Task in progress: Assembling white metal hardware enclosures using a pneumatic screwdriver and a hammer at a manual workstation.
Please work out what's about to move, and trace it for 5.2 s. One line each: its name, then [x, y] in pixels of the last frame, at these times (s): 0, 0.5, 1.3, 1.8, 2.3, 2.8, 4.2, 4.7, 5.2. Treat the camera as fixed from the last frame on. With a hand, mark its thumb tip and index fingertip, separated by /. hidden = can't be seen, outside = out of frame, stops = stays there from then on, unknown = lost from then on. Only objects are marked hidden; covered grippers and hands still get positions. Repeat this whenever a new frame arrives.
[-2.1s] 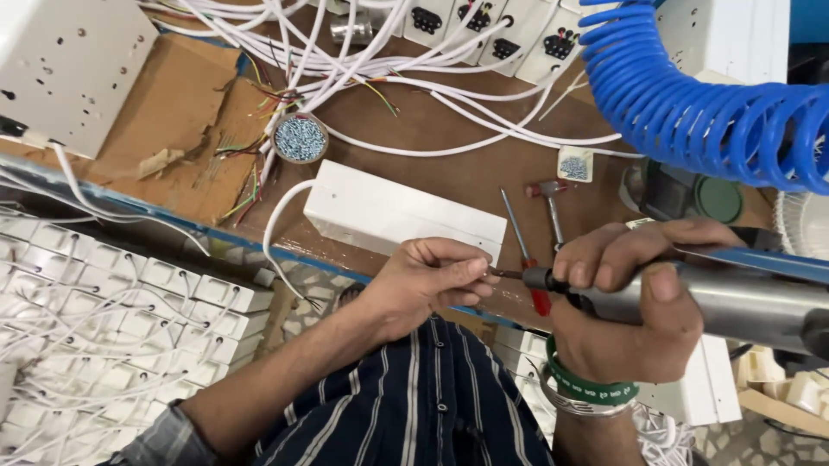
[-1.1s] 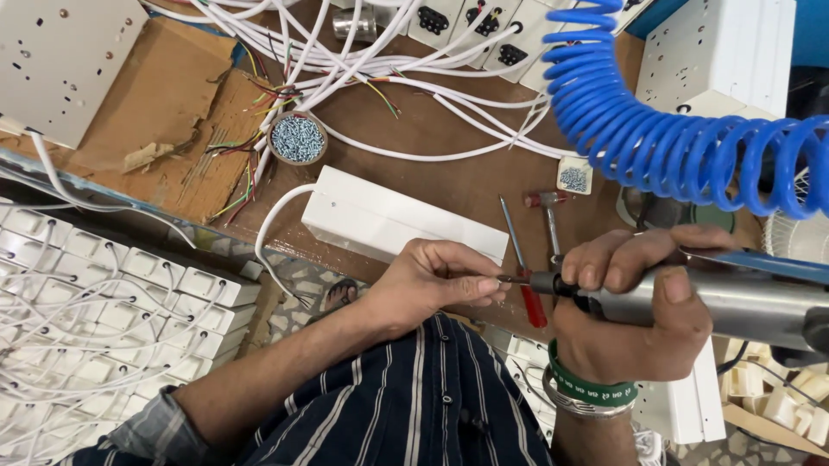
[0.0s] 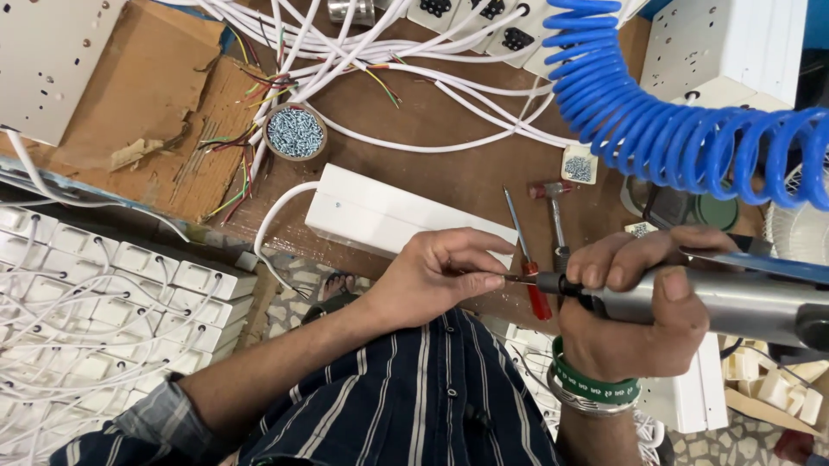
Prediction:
silver pneumatic screwdriver with blue coiled hose: [710, 299] [685, 303] [601, 280] [599, 305] [593, 306] [590, 298] [610, 294] [570, 308] [584, 303]
white metal enclosure with cable: [411, 220] [411, 220] [402, 216] [407, 218] [415, 211] [415, 210] [430, 218] [416, 224] [430, 231]
small silver screw: [506, 277] [504, 288] [487, 257] hidden hidden hidden hidden hidden hidden
left hand: [496, 284]/[510, 253] [499, 299]/[521, 255] [489, 269]/[508, 209] [483, 280]/[509, 205] [504, 287]/[514, 208] [503, 284]/[513, 207] [498, 280]/[521, 211] [474, 268]/[496, 225] [486, 279]/[518, 215]
right hand: [676, 278]/[691, 229] [637, 288]/[653, 244] [549, 261]/[574, 232] [539, 258]/[551, 254] [534, 273]/[548, 266] [530, 268]/[556, 255] [538, 255]/[554, 250] [533, 257]/[555, 243] [531, 256]/[550, 243]

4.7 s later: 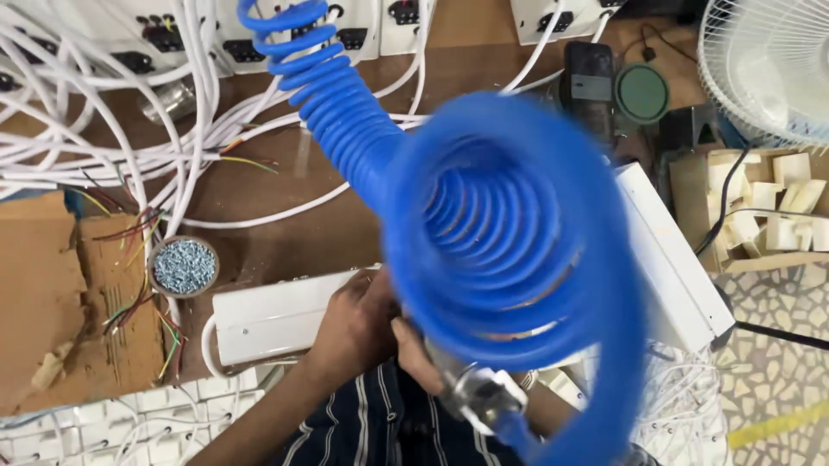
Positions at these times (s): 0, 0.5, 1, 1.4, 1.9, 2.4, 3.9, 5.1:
silver pneumatic screwdriver with blue coiled hose: [466, 379] [474, 374] [500, 343] [611, 305] [462, 231] [409, 228] [403, 224] [403, 224]
white metal enclosure with cable: [317, 315] [327, 323] [319, 320] [317, 331] [312, 343] [320, 345] [333, 307] [295, 327]
small red-headed hammer: [492, 225] [492, 225] [492, 225] [492, 225] [492, 225] [492, 225] [492, 225] [455, 239]
left hand: [406, 316]/[403, 266] [416, 328]/[407, 259] [423, 329]/[404, 257] [413, 339]/[404, 276] [370, 326]/[350, 298] [237, 358]/[203, 330] [327, 362]/[266, 295] [357, 357]/[305, 295]
right hand: [423, 319]/[435, 297] [413, 328]/[421, 311] [420, 318]/[432, 302] [539, 276]/[604, 230] [437, 254]/[465, 236] [420, 245]/[433, 218] [395, 329]/[411, 249] [466, 275]/[473, 244]

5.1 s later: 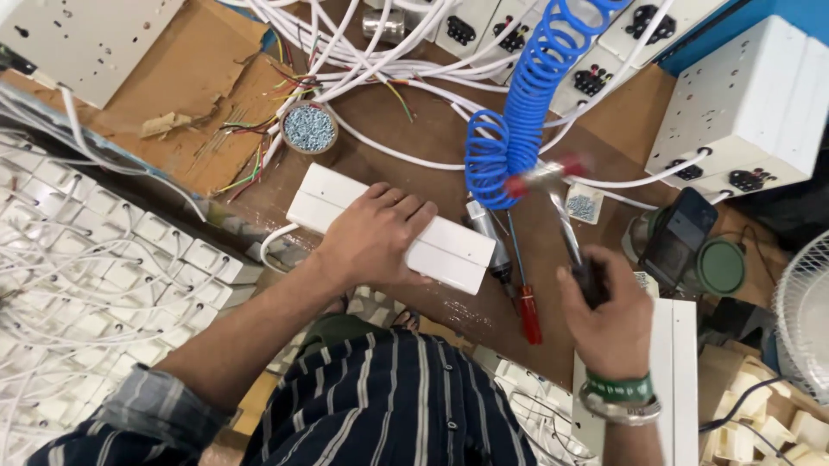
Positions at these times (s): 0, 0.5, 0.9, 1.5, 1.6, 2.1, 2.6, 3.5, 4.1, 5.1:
silver pneumatic screwdriver with blue coiled hose: [487, 236] [487, 236] [487, 236] [487, 236] [487, 236] [487, 236] [487, 236] [517, 235] [639, 305] [539, 208]
white metal enclosure with cable: [391, 229] [393, 229] [389, 233] [389, 232] [382, 234] [378, 245] [404, 228] [419, 237] stops
small red-headed hammer: [571, 243] [503, 302] [547, 272] [550, 240] [542, 267] [376, 205] [572, 194] [551, 286] stops
left hand: [423, 283]/[427, 209] [427, 286]/[430, 205] [425, 288]/[427, 209] [427, 286]/[426, 215] [425, 287]/[422, 213] [418, 296]/[411, 232] [441, 284]/[445, 209] [363, 154]/[359, 136] [340, 158]/[333, 156] [377, 243]/[394, 234]
right hand: [564, 272]/[582, 256] [483, 306]/[473, 335] [527, 294]/[517, 299] [563, 247]/[548, 199] [547, 284]/[533, 240] [392, 205]/[373, 171] [544, 231]/[562, 207] [522, 266]/[535, 242] [636, 327]/[603, 290] [555, 198]/[562, 142]

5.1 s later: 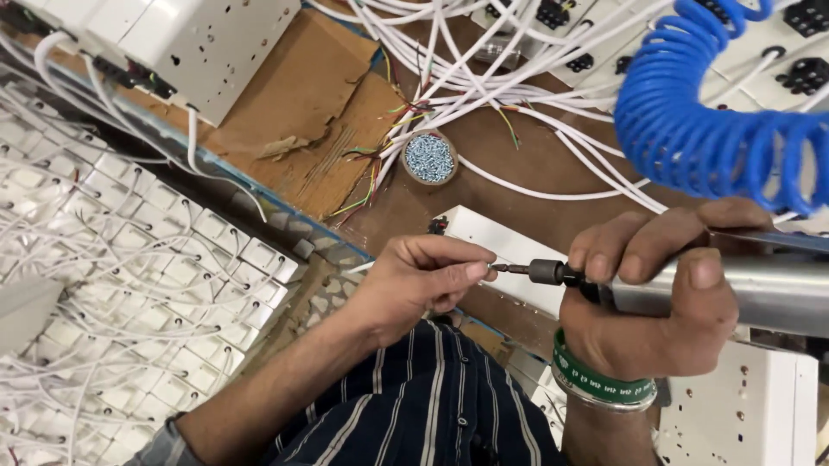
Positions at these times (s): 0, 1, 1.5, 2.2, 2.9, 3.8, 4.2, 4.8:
silver pneumatic screwdriver with blue coiled hose: [719, 287] [599, 235] [595, 233] [622, 256] [626, 247] [623, 248] [621, 242] [618, 238]
white metal enclosure with cable: [512, 259] [487, 262] [481, 261] [478, 263] [468, 258] [463, 257] [459, 255] [455, 254]
small silver screw: [492, 267] [458, 235] [455, 235] [460, 237] [459, 236] stops
left hand: [476, 270]/[489, 261] [457, 248]/[450, 182] stops
right hand: [707, 266]/[710, 205] [520, 212]/[537, 181] [505, 215]/[523, 180] [516, 228]/[540, 197] [527, 223]/[562, 173] [524, 220]/[557, 174] [520, 219]/[547, 179] [515, 213]/[539, 187]

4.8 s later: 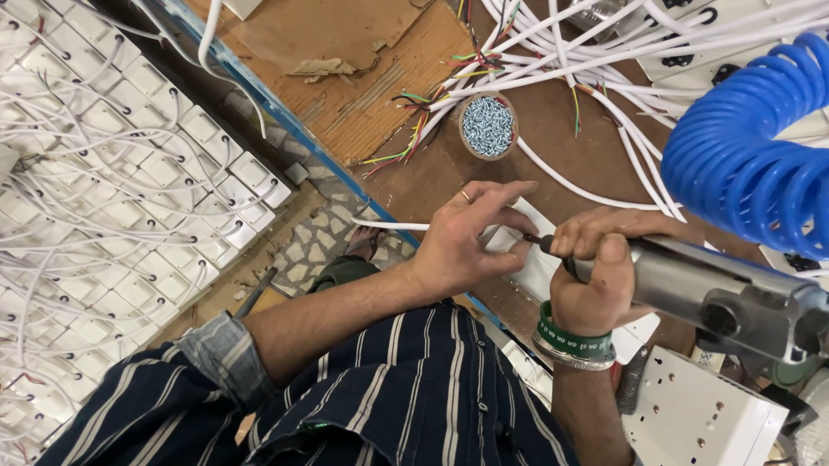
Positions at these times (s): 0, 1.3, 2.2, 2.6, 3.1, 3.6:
silver pneumatic screwdriver with blue coiled hose: [684, 285] [817, 399] [704, 359] outside [826, 462] outside
white metal enclosure with cable: [544, 269] [609, 282] stops
left hand: [522, 247]/[533, 180] [505, 137]/[500, 131] [586, 329]/[593, 317] [593, 328]/[594, 334] [591, 331]/[600, 326] [594, 354]/[610, 330]
right hand: [608, 239]/[638, 218] [737, 338]/[774, 313] [813, 325]/[765, 313] outside/[763, 439] [825, 462]/outside [813, 426]/[811, 381]

